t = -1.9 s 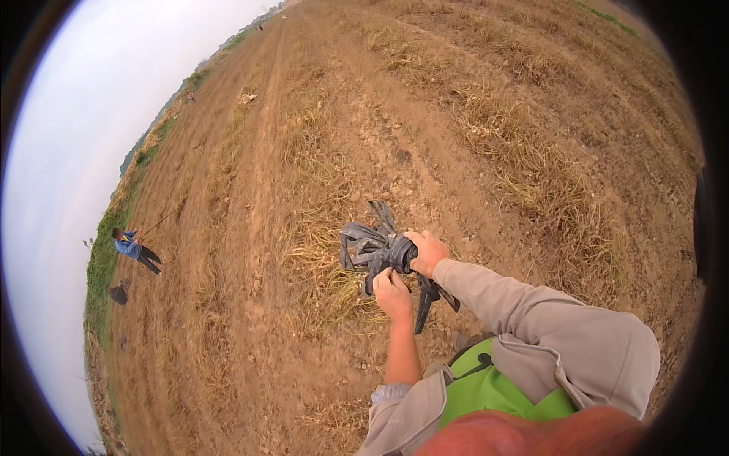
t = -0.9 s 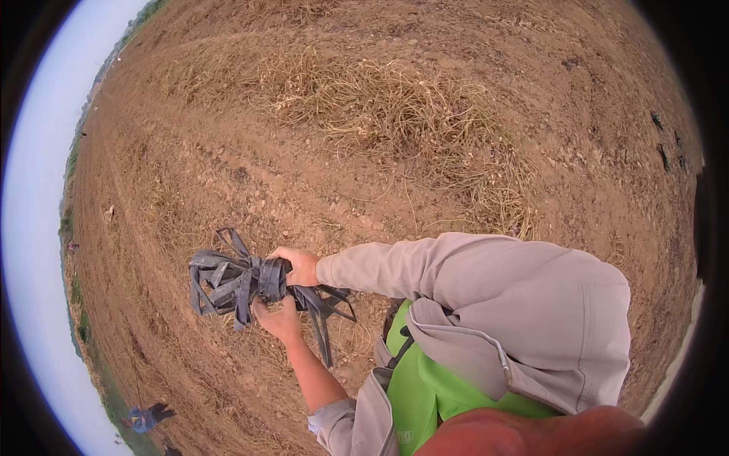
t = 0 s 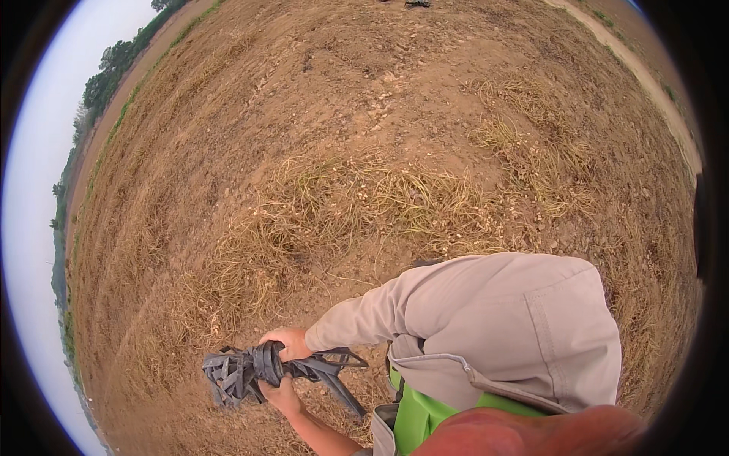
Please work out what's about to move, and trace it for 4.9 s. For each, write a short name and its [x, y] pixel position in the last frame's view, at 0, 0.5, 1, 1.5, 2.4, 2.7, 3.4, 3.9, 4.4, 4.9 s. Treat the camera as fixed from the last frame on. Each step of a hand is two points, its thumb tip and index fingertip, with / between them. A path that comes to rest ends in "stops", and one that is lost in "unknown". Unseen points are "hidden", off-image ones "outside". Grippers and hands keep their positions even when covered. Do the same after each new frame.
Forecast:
bundle of black drip tape: [267, 363] [313, 266] [329, 26] hidden hidden hidden hidden hidden hidden hidden
left hand: [285, 376]/[263, 368] [316, 364]/[299, 368] [485, 375]/[486, 382] [494, 335]/[501, 334] [493, 368]/[500, 361] [505, 359]/[511, 355] [508, 450]/[514, 445] outside outside outside
right hand: [280, 358]/[260, 343] [317, 262]/[321, 258] [347, 27]/[352, 26] [352, 347]/[338, 345] [326, 358]/[325, 347] [335, 407]/[333, 405] [334, 442]/[330, 440] outside outside outside

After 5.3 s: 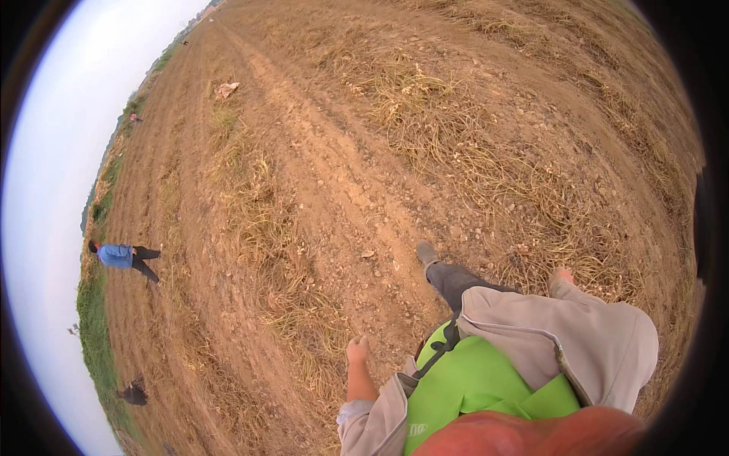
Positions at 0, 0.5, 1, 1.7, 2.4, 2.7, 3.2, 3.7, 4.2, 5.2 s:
long black drip tape strip: hidden hidden hidden hidden [312, 61] [331, 69] [301, 71] [294, 56] [276, 57] [258, 73]
left hand: [365, 339]/[363, 341] [355, 300]/[352, 303] [285, 197]/[285, 199] [263, 161]/[261, 165] [316, 72]/[317, 74] [333, 73]/[332, 74] [308, 70]/[305, 76] [303, 55]/[303, 63] [277, 53]/[281, 58] [251, 52]/[251, 53]
right hand: [551, 277]/[556, 275] [397, 152]/[397, 148] [429, 144]/[442, 145] [356, 79]/[359, 79] [287, 86]/[291, 89] [270, 79]/[270, 81] [297, 102]/[298, 104] [347, 97]/[353, 100] [367, 116]/[370, 120] [297, 61]/[296, 66]

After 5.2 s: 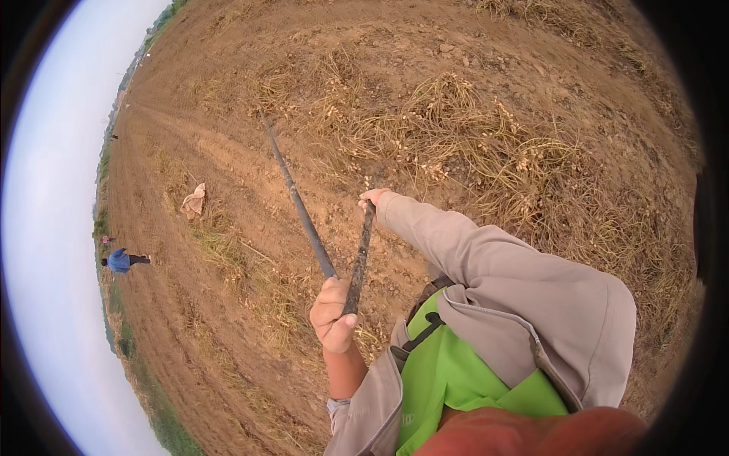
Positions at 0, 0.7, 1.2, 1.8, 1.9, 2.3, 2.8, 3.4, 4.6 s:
long black drip tape strip: [335, 282] [354, 284] [452, 370] [498, 388] [523, 372] [552, 368] [570, 427] [616, 410] [617, 425]
left hand: [352, 317]/[349, 314] [339, 263]/[361, 254] [461, 385]/[453, 385] [510, 397]/[506, 398] [533, 383]/[527, 384] [568, 388]/[563, 384] [566, 436]/[572, 429] [607, 426]/[612, 422] [621, 423]/[622, 419]
right hand: [360, 188]/[360, 196] [403, 326]/[397, 322] [445, 320]/[435, 316] [594, 243]/[594, 241] [617, 242]/[615, 244] [647, 254]/[644, 257] [643, 342]/[640, 338] [667, 320]/[665, 321] [637, 408]/[634, 410]

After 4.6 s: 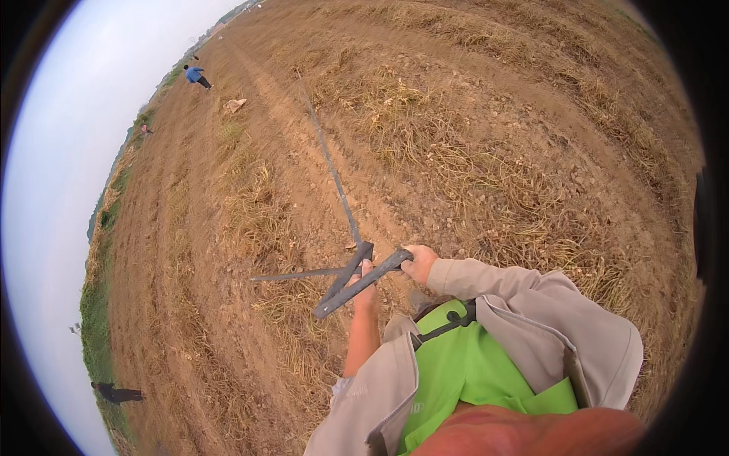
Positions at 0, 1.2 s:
long black drip tape strip: [358, 262] [462, 420]
left hand: [365, 262]/[372, 264] [451, 427]/[462, 434]
right hand: [403, 264]/[397, 263] [522, 419]/[519, 415]

